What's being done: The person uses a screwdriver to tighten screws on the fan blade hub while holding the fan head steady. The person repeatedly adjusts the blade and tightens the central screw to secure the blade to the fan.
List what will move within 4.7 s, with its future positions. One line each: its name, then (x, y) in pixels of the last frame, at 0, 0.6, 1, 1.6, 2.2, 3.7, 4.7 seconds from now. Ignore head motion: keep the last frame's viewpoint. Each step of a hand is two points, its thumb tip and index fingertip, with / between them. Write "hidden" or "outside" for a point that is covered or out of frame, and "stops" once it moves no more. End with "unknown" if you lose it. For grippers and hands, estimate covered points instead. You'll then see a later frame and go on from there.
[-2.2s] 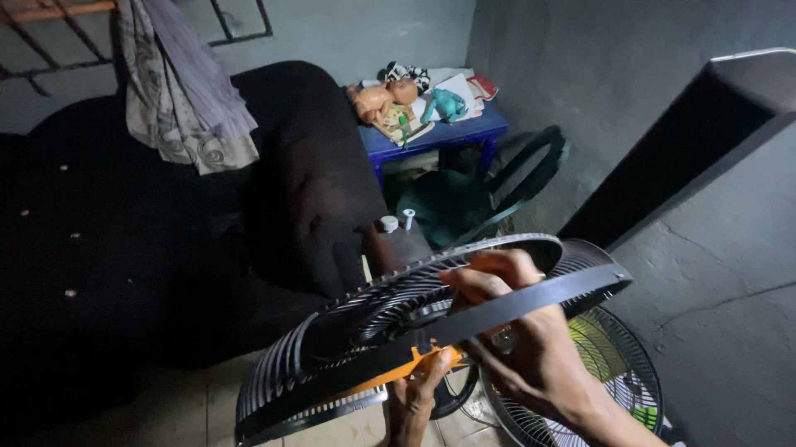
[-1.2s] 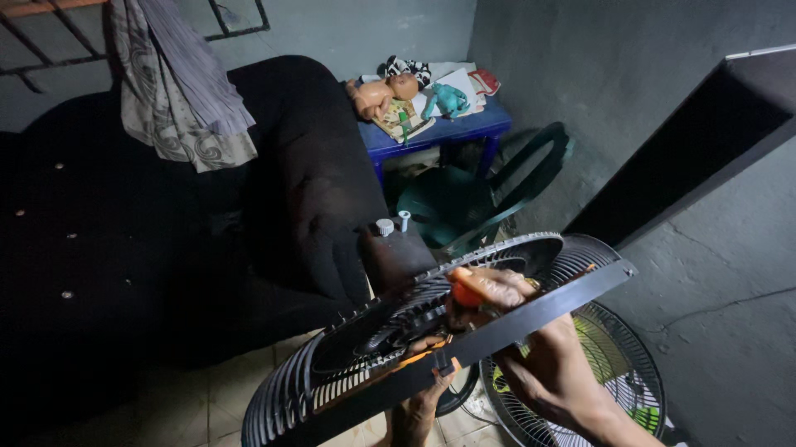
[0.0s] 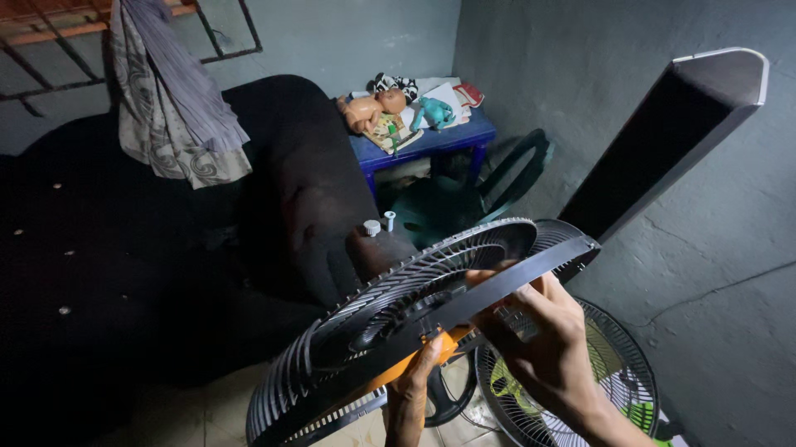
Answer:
orange and black screwdriver: (490, 304) (490, 302) (478, 306) (483, 301) (483, 300) (494, 312) (474, 311)
right hand: (469, 321)/(474, 280) (479, 319)/(475, 275) (477, 337)/(469, 279) (474, 324)/(471, 273) (462, 319)/(467, 277) (473, 313)/(475, 295) (481, 298)/(471, 265)

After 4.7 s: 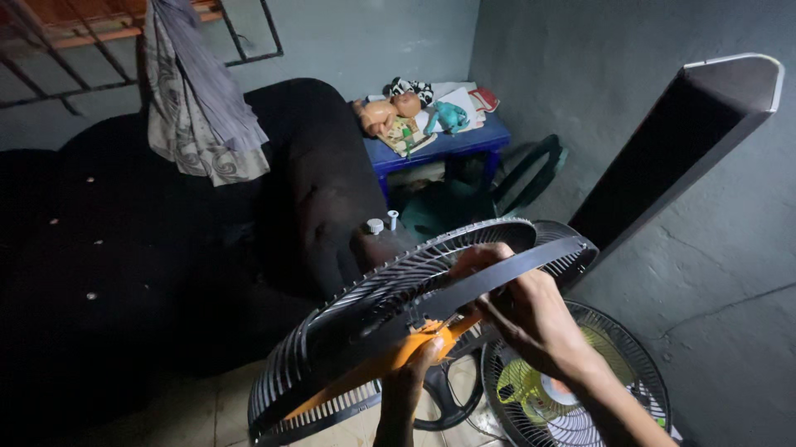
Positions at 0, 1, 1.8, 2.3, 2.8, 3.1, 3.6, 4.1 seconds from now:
orange and black screwdriver: (473, 304) (496, 313) (485, 321) (462, 310) (487, 322) (504, 319) (477, 312) (483, 301)
orange fan blade: (432, 338) (435, 339) (434, 342) (427, 341) (434, 354) (431, 350) (426, 352) (431, 345)
left hand: (437, 353)/(438, 334) (438, 342)/(438, 324) (435, 345)/(437, 326) (435, 345)/(434, 328) (448, 371)/(437, 343) (447, 362)/(435, 338) (441, 357)/(433, 337) (437, 359)/(420, 343)
right hand: (480, 292)/(471, 260) (505, 297)/(484, 312) (456, 319)/(468, 294) (445, 335)/(449, 307) (501, 302)/(472, 327) (487, 325)/(502, 307) (474, 321)/(468, 289) (483, 285)/(488, 262)

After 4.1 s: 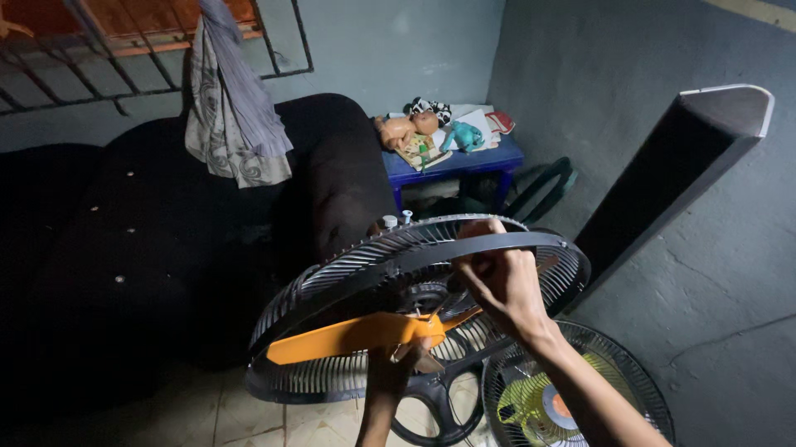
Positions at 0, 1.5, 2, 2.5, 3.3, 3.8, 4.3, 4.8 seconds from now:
orange and black screwdriver: (463, 276) (453, 280) (463, 273) (479, 278) (489, 278) (538, 338) (515, 318) (508, 306)
left hand: (427, 342)/(412, 328) (428, 340)/(424, 315) (429, 336)/(425, 314) (406, 319)/(406, 312) (416, 327)/(412, 304) (417, 325)/(427, 318) (420, 319)/(425, 316) (416, 317)/(420, 309)
right hand: (463, 262)/(469, 241) (474, 240)/(453, 251) (466, 283)/(459, 244) (484, 256)/(488, 233) (483, 280)/(489, 262) (559, 334)/(562, 316) (539, 317)/(541, 301) (527, 308)/(531, 288)

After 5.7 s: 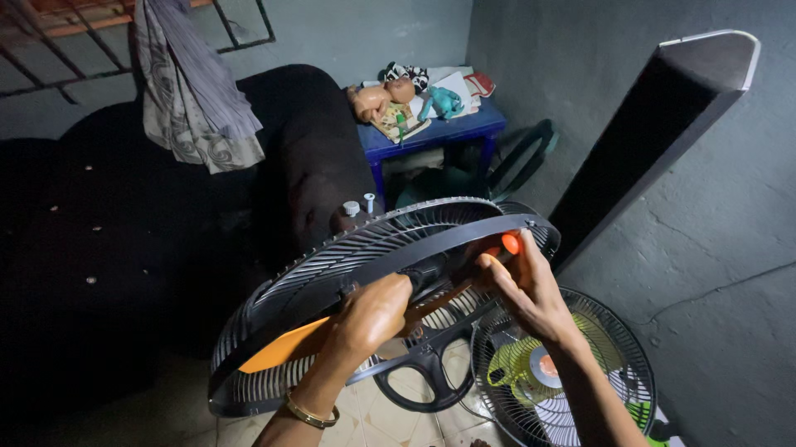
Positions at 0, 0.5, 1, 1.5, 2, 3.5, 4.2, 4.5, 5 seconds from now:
orange and black screwdriver: (485, 258) (496, 265) (497, 267) (487, 273) (482, 272) (484, 280) (472, 304) (479, 277) (472, 269)
right hand: (492, 268)/(500, 230) (511, 264)/(509, 241) (509, 265)/(505, 238) (497, 281)/(493, 264) (492, 279)/(487, 257) (520, 306)/(503, 275) (516, 317)/(489, 274) (486, 267)/(482, 257) (473, 262)/(492, 245)

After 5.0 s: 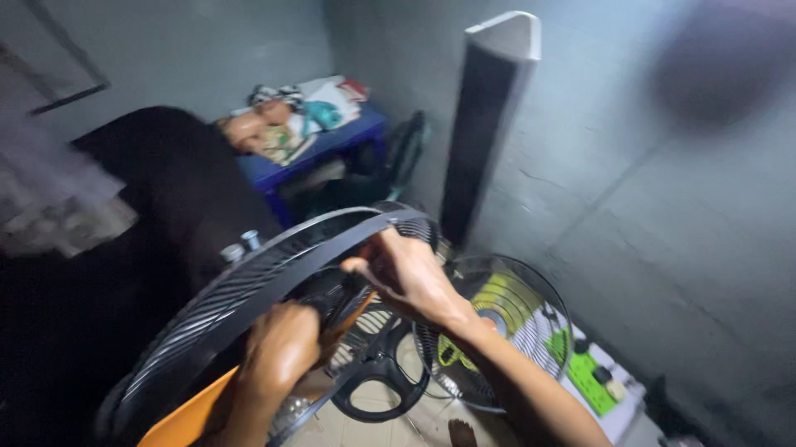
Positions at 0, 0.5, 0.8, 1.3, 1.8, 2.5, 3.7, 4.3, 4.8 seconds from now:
orange and black screwdriver: (354, 276) (354, 272) (352, 277) (337, 279) (333, 279) (335, 275) (328, 283) stops
orange fan blade: (311, 354) (315, 347) (314, 347) (311, 349) (309, 347) (307, 345) (314, 341) (314, 340) (324, 342)
black standing fan with wire guard: (284, 325) (285, 309) (283, 306) (279, 300) (280, 296) (266, 314) (286, 324) (285, 324) (293, 325)
left hand: (303, 332)/(304, 330) (297, 329)/(291, 335) (299, 328)/(292, 331) (303, 337)/(285, 342) (304, 342)/(284, 347) (285, 333)/(281, 339) (306, 317)/(305, 310) (305, 323)/(305, 317) (306, 331)/(304, 326)
right hand: (353, 268)/(367, 246) (356, 260)/(367, 214) (351, 257)/(367, 219) (339, 280)/(346, 219) (338, 278)/(331, 234) (338, 270)/(339, 234) (354, 293)/(330, 266) (324, 267)/(338, 251) (327, 269)/(329, 255)

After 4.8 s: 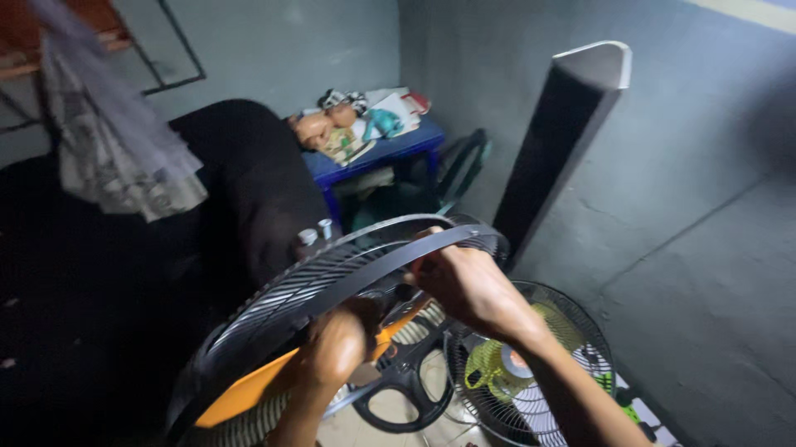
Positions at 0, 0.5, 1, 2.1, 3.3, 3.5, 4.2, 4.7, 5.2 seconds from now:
orange and black screwdriver: (408, 286) (415, 290) (422, 292) (443, 327) (423, 328) (424, 324) (455, 285) (450, 285) (463, 283)
left hand: (356, 331)/(355, 325) (337, 334)/(334, 332) (345, 328)/(342, 326) (353, 335)/(360, 330) (363, 399)/(343, 370) (377, 373)/(350, 352) (372, 358)/(359, 339) (368, 363)/(351, 346) (374, 358)/(356, 342)
right hand: (413, 275)/(415, 262) (418, 276)/(432, 257) (433, 285)/(425, 233) (467, 349)/(461, 324) (443, 340)/(440, 322) (447, 336)/(443, 316) (460, 285)/(472, 264) (467, 290)/(466, 266) (474, 283)/(470, 253)

